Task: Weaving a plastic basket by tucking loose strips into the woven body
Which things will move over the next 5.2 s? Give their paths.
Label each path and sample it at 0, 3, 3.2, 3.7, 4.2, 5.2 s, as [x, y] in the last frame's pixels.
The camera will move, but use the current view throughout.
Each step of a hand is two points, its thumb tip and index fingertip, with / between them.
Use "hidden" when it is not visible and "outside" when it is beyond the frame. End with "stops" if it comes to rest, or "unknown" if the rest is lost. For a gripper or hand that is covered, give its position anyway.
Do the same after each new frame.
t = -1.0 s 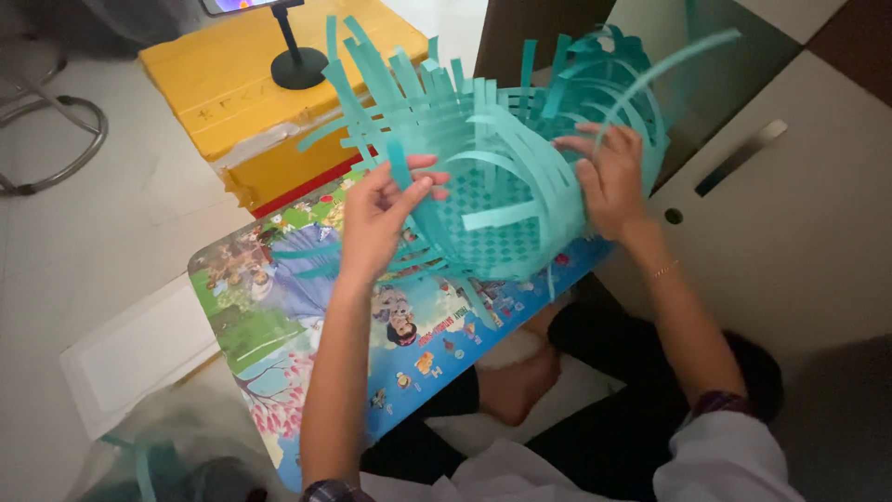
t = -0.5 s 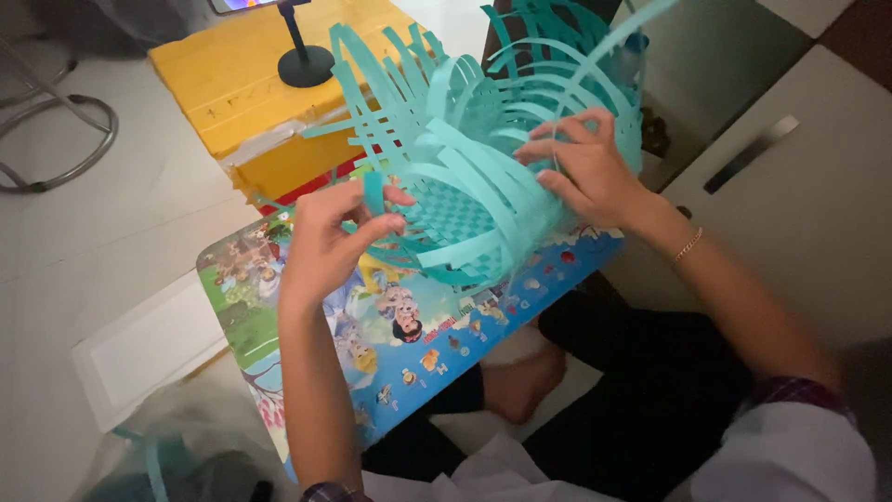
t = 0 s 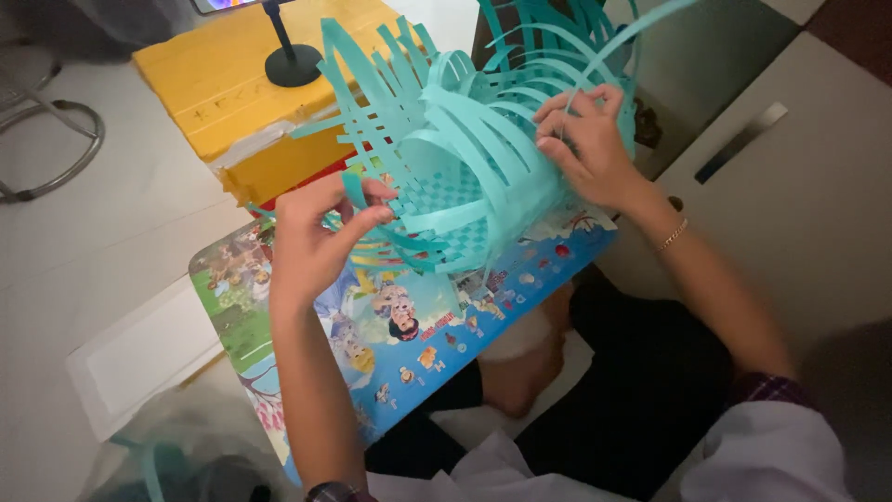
turquoise woven plastic basket: [477, 156] [423, 143] [403, 139] [402, 146] [419, 166] [436, 163]
left hand: [386, 204]/[380, 217] [343, 251]/[359, 238] [366, 263]/[376, 277] [420, 296]/[423, 304] [451, 335]/[452, 335] [456, 336]/[464, 327]
right hand: [544, 136]/[541, 147] [425, 50]/[431, 23] [415, 82]/[418, 52] [447, 41]/[461, 11] [435, 30]/[430, 7] [519, 47]/[561, 77]

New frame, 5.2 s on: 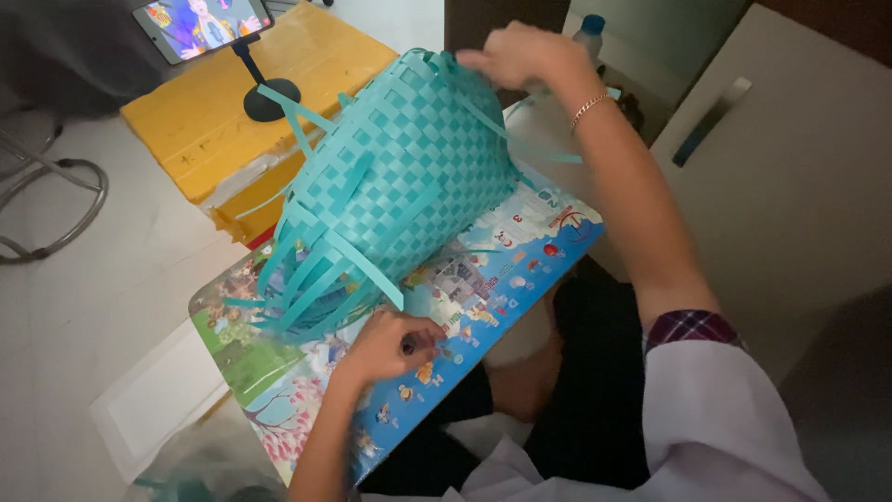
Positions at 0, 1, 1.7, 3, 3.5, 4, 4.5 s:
turquoise woven plastic basket: [397, 184] [388, 191] [404, 217] [468, 267] [433, 248] [392, 234] [392, 235]
left hand: [436, 351]/[445, 342] [435, 355]/[444, 341] [471, 338]/[489, 323] [503, 310]/[533, 275] [519, 425]/[490, 386] [443, 368]/[419, 329] [429, 342]/[435, 326]
right hand: [460, 62]/[506, 86] [440, 56]/[425, 31] [472, 101]/[458, 74] [598, 138]/[579, 157] [569, 129]/[538, 146] [473, 189]/[468, 144] [410, 258]/[431, 238]

